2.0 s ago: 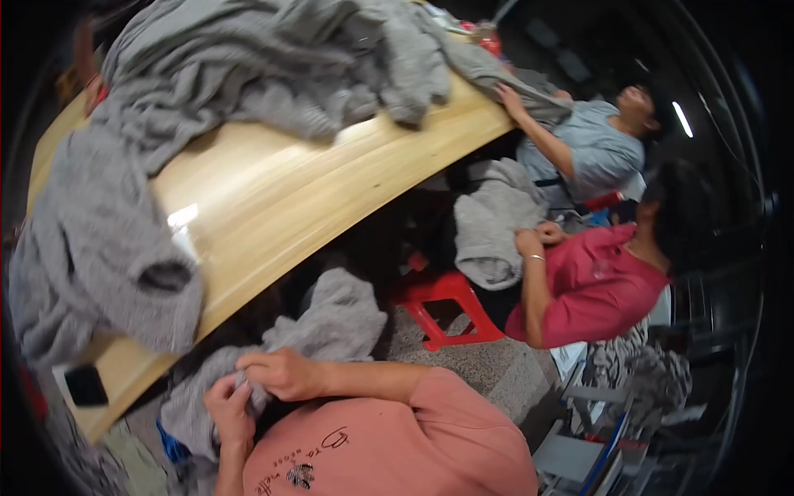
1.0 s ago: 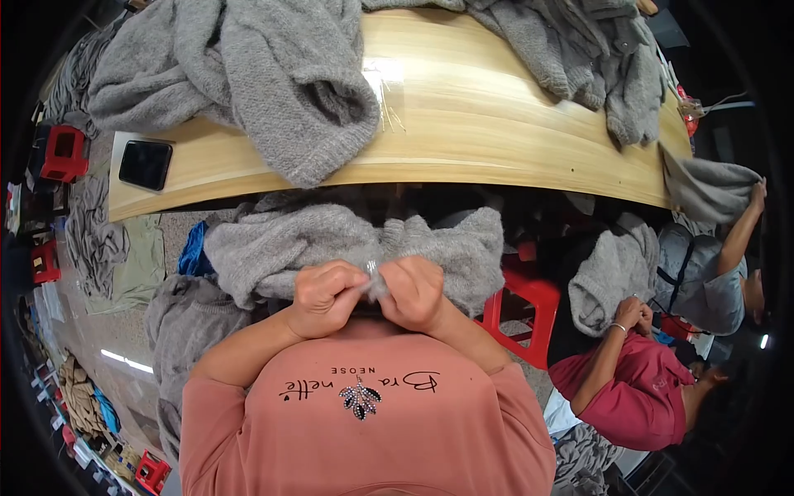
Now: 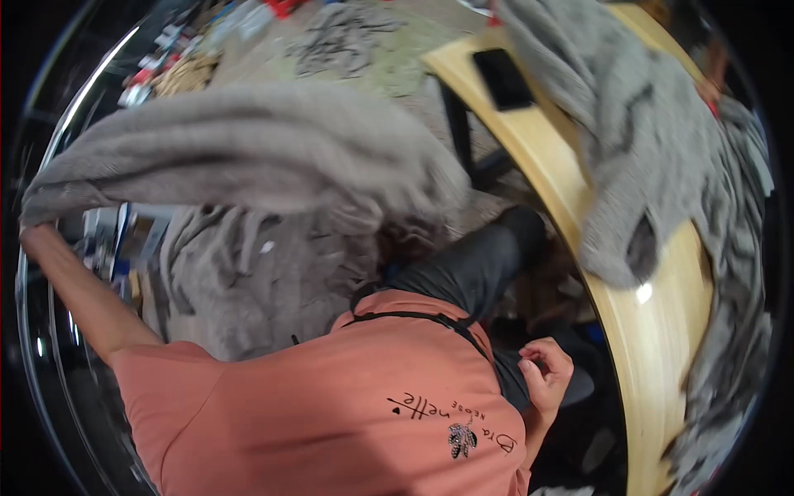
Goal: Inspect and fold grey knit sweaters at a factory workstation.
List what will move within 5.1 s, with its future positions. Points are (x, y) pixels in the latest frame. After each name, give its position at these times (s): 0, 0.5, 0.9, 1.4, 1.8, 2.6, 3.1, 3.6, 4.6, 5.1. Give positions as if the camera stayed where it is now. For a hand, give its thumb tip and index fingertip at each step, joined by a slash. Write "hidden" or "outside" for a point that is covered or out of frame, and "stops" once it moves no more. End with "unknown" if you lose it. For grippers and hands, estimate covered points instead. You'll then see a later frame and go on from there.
grey knit sweater: (261, 151) (367, 165) stops
grey knit sweater: (643, 167) (643, 167) (643, 167) (683, 167) (676, 184) (655, 283) (649, 304) (625, 343) (601, 406) outside
left hand: (29, 202)/(37, 190) (139, 173)/(133, 170) (617, 96)/(681, 22) (627, 264)/(661, 245) (634, 316)/(638, 320) (603, 268)/(622, 248) (630, 330)/(653, 332) (609, 373)/(597, 367) outside outside
right hand: (522, 364)/(529, 349) (511, 333)/(516, 331) (511, 354)/(515, 351) (511, 359)/(516, 359) (538, 353)/(550, 347) (596, 459)/(611, 435) (547, 433)/(579, 422) (568, 495)/(578, 493) (506, 369)/(526, 357) (503, 359)/(511, 344)

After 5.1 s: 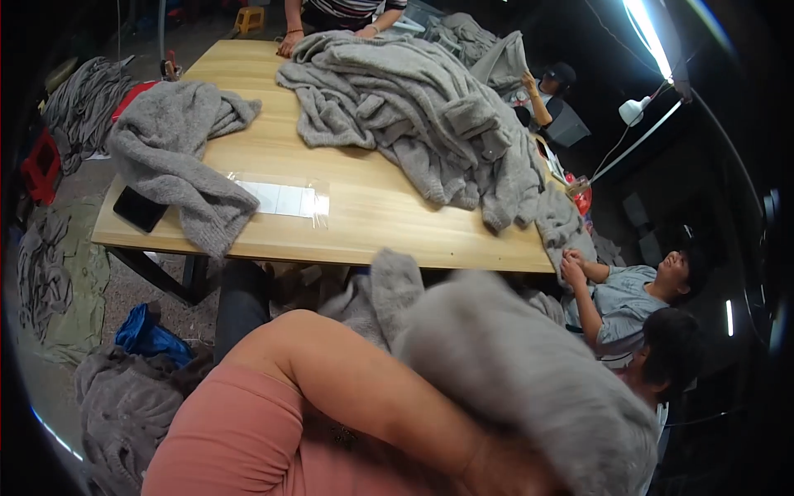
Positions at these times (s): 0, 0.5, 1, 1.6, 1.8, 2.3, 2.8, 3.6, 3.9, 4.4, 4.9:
grey knit sweater: (502, 360) (337, 332) (333, 318) (323, 302) (319, 304) (318, 307) (318, 294) (317, 300) (325, 301) (322, 301) (318, 306)
left hand: outside (243, 319)/(233, 307) (301, 298)/(300, 294) (323, 344)/(325, 333) (307, 343)/(319, 311) (290, 334)/(294, 317) (312, 317)/(310, 312) (304, 314)/(301, 311) (301, 317)/(299, 313) (306, 309)/(307, 310) (306, 317)/(306, 316)
right hand: (311, 353)/(305, 342) (329, 315)/(320, 312) (354, 354)/(353, 341) (334, 326)/(330, 302) (313, 332)/(305, 302) (336, 300)/(337, 303) (313, 321)/(313, 302) (306, 310)/(306, 303) (303, 309)/(302, 310) (309, 303)/(308, 305) (309, 316)/(310, 306)

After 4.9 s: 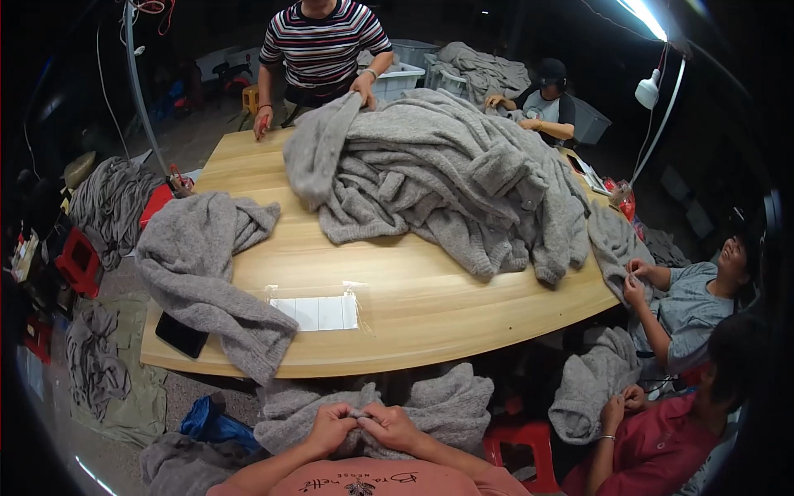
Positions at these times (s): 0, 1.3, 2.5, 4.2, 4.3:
right hand: (362, 423)/(362, 411) (376, 418)/(371, 410) (373, 417)/(374, 415) (399, 396)/(394, 391) (404, 392)/(400, 387)

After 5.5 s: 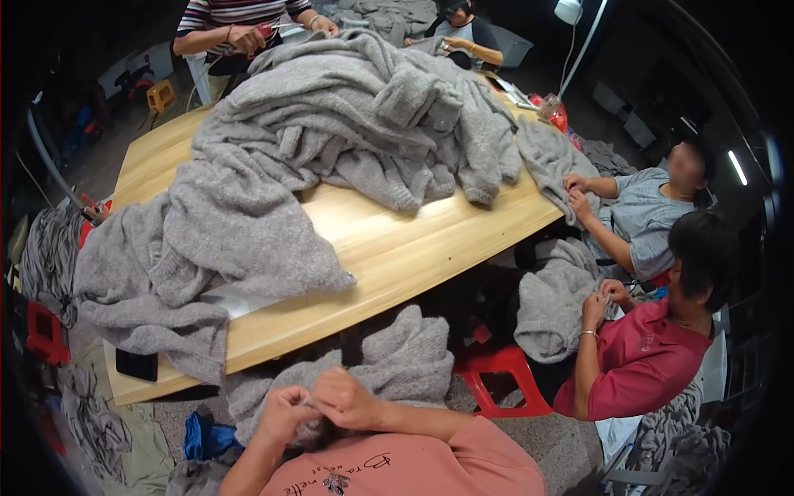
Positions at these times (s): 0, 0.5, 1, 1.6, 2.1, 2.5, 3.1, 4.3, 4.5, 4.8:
grey knit sweater: (354, 378) (333, 388) (334, 393) (320, 384) (320, 383) (320, 383) (318, 380) (316, 386) (317, 395) (303, 418)
left hand: (318, 412)/(314, 405) (285, 370)/(287, 371) (276, 366)/(280, 365) (327, 400)/(329, 394) (314, 402)/(313, 397) (311, 398)/(311, 395) (320, 395)/(320, 392) (218, 413)/(213, 397) (204, 399)/(204, 393) (114, 471)/(117, 467)
right hand: (316, 402)/(321, 400) (365, 408)/(367, 395) (405, 378)/(392, 365) (347, 401)/(333, 399) (337, 395)/(327, 390) (337, 395)/(327, 390) (334, 384)/(326, 377) (374, 369)/(367, 363) (375, 408)/(366, 403) (399, 439)/(399, 436)

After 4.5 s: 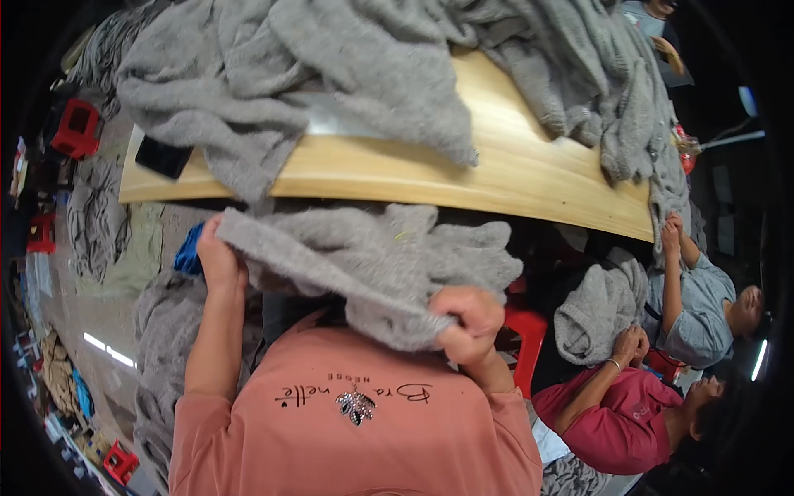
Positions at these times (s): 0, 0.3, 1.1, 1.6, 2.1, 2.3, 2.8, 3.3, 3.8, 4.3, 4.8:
grey knit sweater: (372, 270) (348, 292) (391, 280) (413, 275) (379, 270) (375, 264) (373, 263) (377, 271) (376, 268) (374, 265) (368, 262)
left hand: (228, 221)/(233, 214) (85, 287)/(91, 282) (307, 268)/(314, 265) (395, 260)/(398, 255) (355, 265)/(353, 260) (367, 265)/(367, 262) (359, 270)/(360, 266) (337, 243)/(338, 242) (321, 237)/(323, 231) (308, 247)/(312, 238) (363, 244)/(364, 243)
right hand: (440, 320)/(435, 310) (459, 373)/(455, 367) (372, 306)/(363, 287) (510, 274)/(530, 253) (426, 267)/(427, 255) (394, 268)/(399, 256) (380, 273)/(377, 266) (408, 274)/(411, 253) (422, 274)/(421, 258) (417, 263)/(414, 252) (408, 276)/(398, 261)

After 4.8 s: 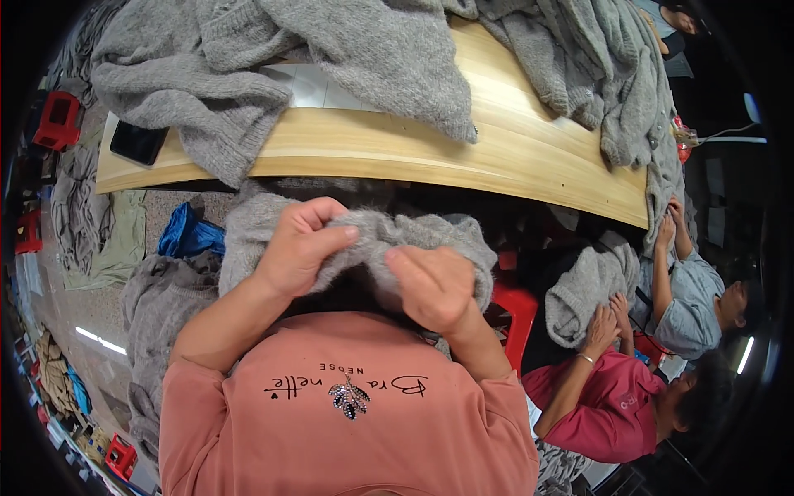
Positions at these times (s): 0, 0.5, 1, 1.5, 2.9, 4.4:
grey knit sweater: (360, 250) (360, 249) (360, 251) (365, 252) (439, 260) (405, 254)
left hand: (354, 230)/(355, 228) (360, 253)/(363, 247) (355, 259)/(360, 254) (353, 264)/(363, 256) (337, 237)/(336, 236) (291, 224)/(301, 217)
right hand: (405, 265)/(395, 251) (385, 256)/(379, 246) (384, 266)/(375, 251) (384, 267)/(384, 263) (372, 252)/(376, 237) (393, 235)/(390, 228)

